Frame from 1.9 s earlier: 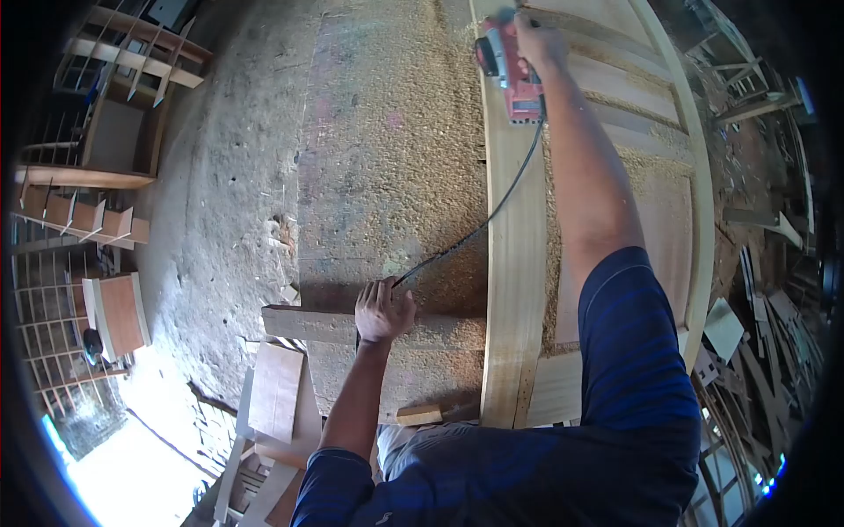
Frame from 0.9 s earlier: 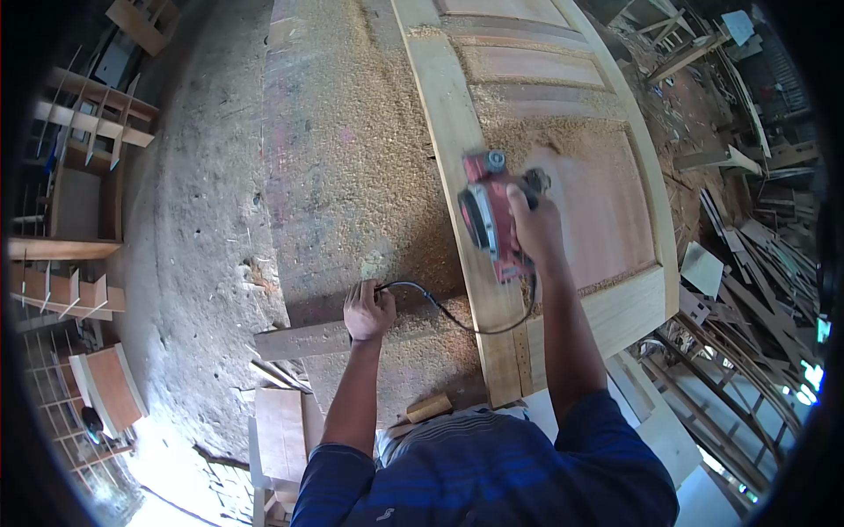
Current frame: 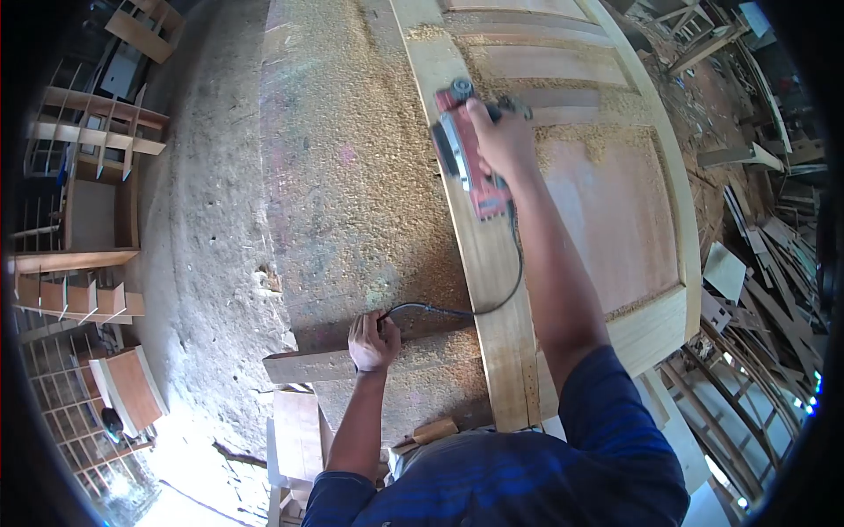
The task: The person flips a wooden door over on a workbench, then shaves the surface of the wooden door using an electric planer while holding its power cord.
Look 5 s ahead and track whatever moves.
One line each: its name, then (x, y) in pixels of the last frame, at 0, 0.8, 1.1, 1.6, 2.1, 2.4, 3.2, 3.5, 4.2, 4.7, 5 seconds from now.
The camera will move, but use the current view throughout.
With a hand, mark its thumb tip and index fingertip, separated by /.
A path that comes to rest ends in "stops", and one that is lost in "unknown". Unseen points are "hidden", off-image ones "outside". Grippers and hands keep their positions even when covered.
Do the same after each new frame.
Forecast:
red electric planer: (471, 148) (474, 227) (496, 318) (542, 443) (561, 472) (569, 485) (700, 400) (711, 382) (752, 338) (773, 267) (761, 208)
black power cord: (459, 312) (451, 340) (434, 375) (407, 436) (358, 423) outside (688, 443) (678, 355) (681, 299) (717, 264) (715, 219)
left hand: (385, 320)/(381, 315) (384, 320)/(378, 319) (372, 337)/(367, 339) (279, 439)/(272, 442) (155, 442)/(152, 419) unknown
right hand: (470, 102)/(470, 133) (473, 184)/(469, 204) (499, 299)/(499, 297) (551, 442)/(550, 427) (572, 475)/(570, 460) (586, 488)/(581, 476) (705, 401)/(698, 400) (719, 381)/(711, 392) (764, 338)/(755, 343) (777, 271)/(773, 269) (766, 211)/(761, 206)

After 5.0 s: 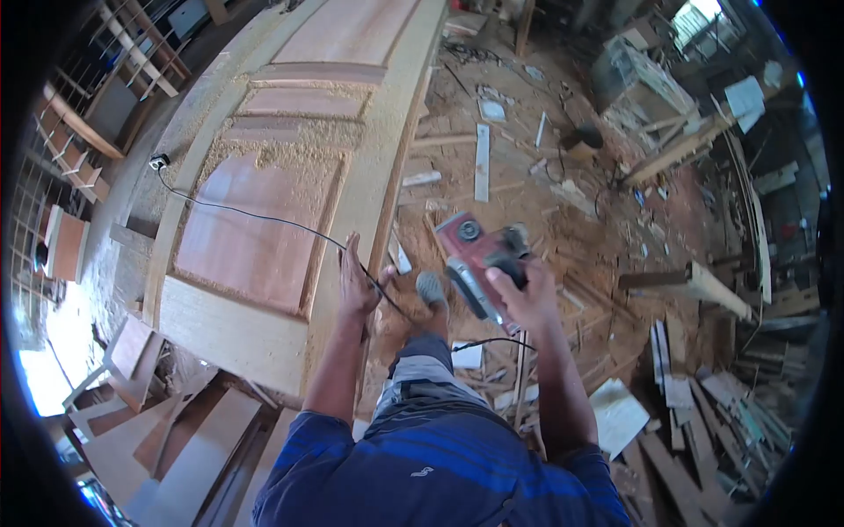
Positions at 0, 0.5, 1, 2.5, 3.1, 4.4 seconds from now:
red electric planer: (483, 267) (396, 133) (357, 123) (343, 128) (286, 123) (330, 115)
black power cord: (346, 249) (305, 182) (301, 192) (299, 186) stops
left hand: (394, 270)/(354, 236) (382, 202)/(335, 194) (376, 201)/(326, 205) (364, 185)/(317, 191) stops
right hand: (492, 275)/(501, 270) (397, 127)/(407, 132) (361, 118)/(369, 122) (342, 120)/(349, 122) (263, 111)/(280, 118) (330, 104)/(337, 110)

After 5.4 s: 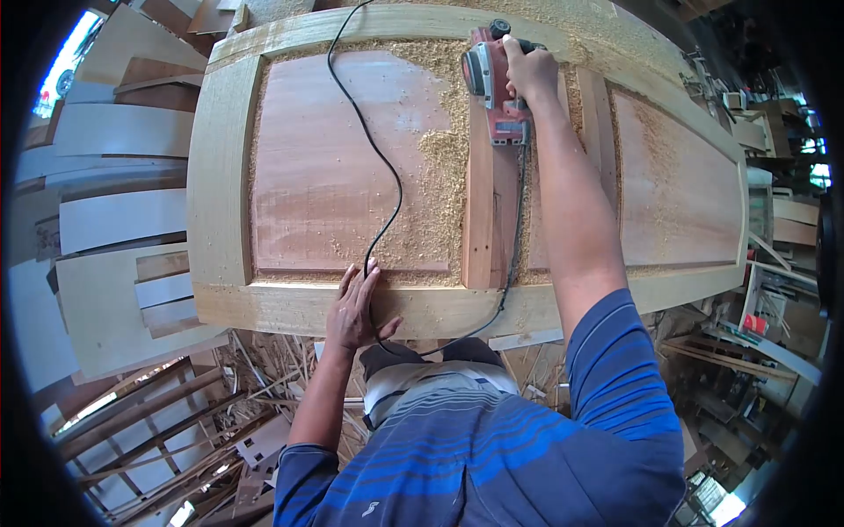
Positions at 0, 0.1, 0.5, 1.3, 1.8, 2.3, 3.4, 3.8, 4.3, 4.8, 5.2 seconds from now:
red electric planer: (498, 79) (497, 72) (502, 84) (506, 311) (506, 301) (508, 236) (499, 56) (519, 276) (476, 327) (479, 280) (483, 218)
black power cord: (394, 215) (394, 215) (390, 218) (382, 242) (383, 241) (387, 230) (393, 214) (387, 227) (383, 237) (385, 230) (387, 228)
right hand: (506, 37)/(508, 71) (505, 27)/(507, 59) (506, 38)/(510, 69) (521, 308)/(516, 311) (522, 298)/(517, 306) (522, 219)/(520, 229) (505, 14)/(508, 38) (538, 284)/(538, 290) (485, 343)/(491, 341) (490, 282)/(499, 280) (497, 205)/(503, 209)

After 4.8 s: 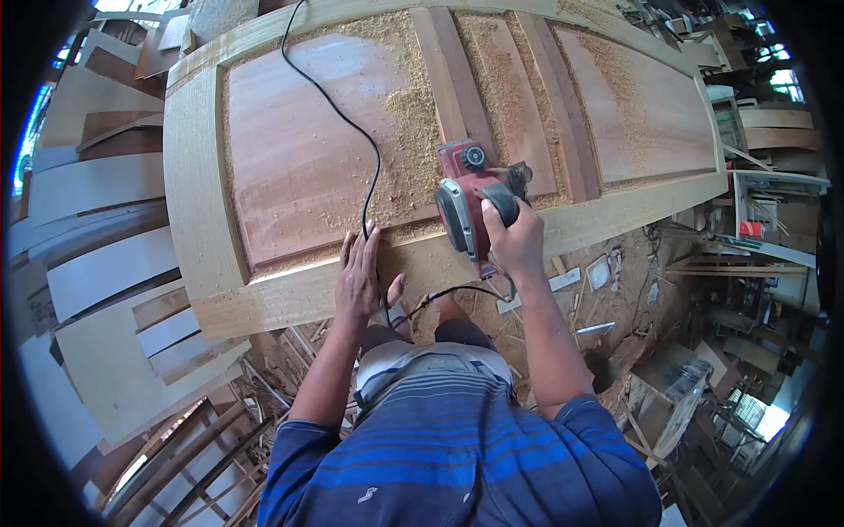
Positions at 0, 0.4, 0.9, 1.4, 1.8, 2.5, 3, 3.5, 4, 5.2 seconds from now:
red electric planer: (475, 207) (463, 148) (444, 68) (429, 32) (423, 13) (574, 265) (566, 289) (520, 242) (503, 185) (454, 54)
black power cord: (372, 186) (373, 184) (374, 179) (375, 179) (374, 179) (387, 178) (409, 160) (381, 172) stops
left hand: (402, 275)/(374, 228) (404, 274)/(373, 227) (400, 275)/(373, 226) (398, 274)/(374, 227) (395, 271)/(372, 226) (419, 265)/(388, 220) (463, 228)/(412, 186) (422, 250)/(382, 209) stops
right hand: (487, 203)/(494, 204) (473, 131)/(479, 137) (445, 38)/(455, 52) (429, 1)/(441, 19) outside (590, 283)/(588, 286) (572, 309)/(574, 302) (529, 260)/(531, 254) (513, 190)/(517, 195) (456, 23)/(465, 39)

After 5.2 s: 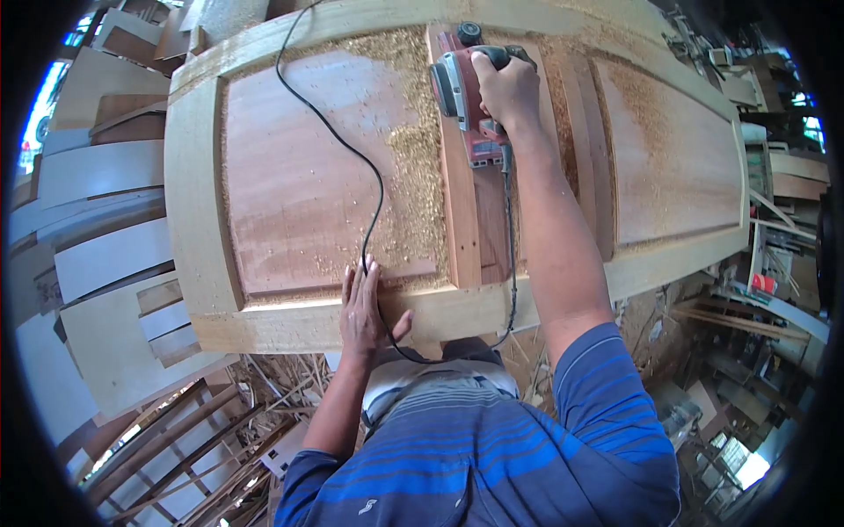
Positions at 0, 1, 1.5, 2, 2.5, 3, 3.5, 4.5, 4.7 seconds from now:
red electric planer: (471, 92) (528, 273) (507, 364) (468, 321) (466, 258) (459, 162) (450, 82) (549, 145) (597, 322)
black power cord: (376, 216) (370, 229) (359, 246) (361, 239) (364, 233) (368, 225) (375, 216) (371, 217) (375, 223)
left hand: (408, 310)/(372, 264) (401, 318)/(369, 267) (378, 331)/(356, 272) (386, 324)/(360, 271) (391, 323)/(364, 269) (397, 320)/(365, 267) (401, 314)/(370, 266) (399, 309)/(360, 268) (403, 307)/(363, 270)
right hand: (476, 55)/(486, 73) (558, 287)/(555, 290) (519, 386)/(524, 380) (475, 340)/(485, 335) (477, 265)/(486, 259) (469, 138)/(481, 145) (451, 45)/(466, 59) (580, 158)/(572, 163) (613, 338)/(607, 337)

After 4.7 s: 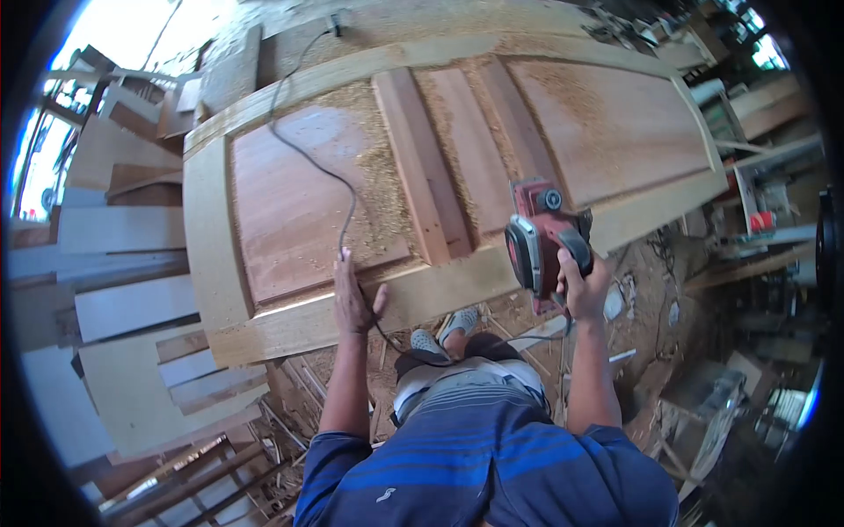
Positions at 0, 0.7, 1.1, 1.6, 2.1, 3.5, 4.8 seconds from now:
red electric planer: (545, 242) (603, 278) (595, 248) (562, 199) (510, 105) (538, 149) (509, 68)
black power cord: (351, 215) (429, 181) (432, 178) (423, 174) (416, 173) (423, 181) (416, 177)
left hand: (385, 285)/(346, 252) (487, 241)/(450, 205) (486, 238)/(447, 207) (484, 238)/(447, 204) (481, 236)/(444, 202) (480, 237)/(443, 206) (476, 231)/(442, 203)
right hand: (563, 250)/(563, 257) (618, 284)/(614, 297) (609, 258)/(606, 262) (574, 197)/(576, 210) (514, 80)/(517, 98) (543, 118)/(542, 141) (508, 39)/(515, 63)

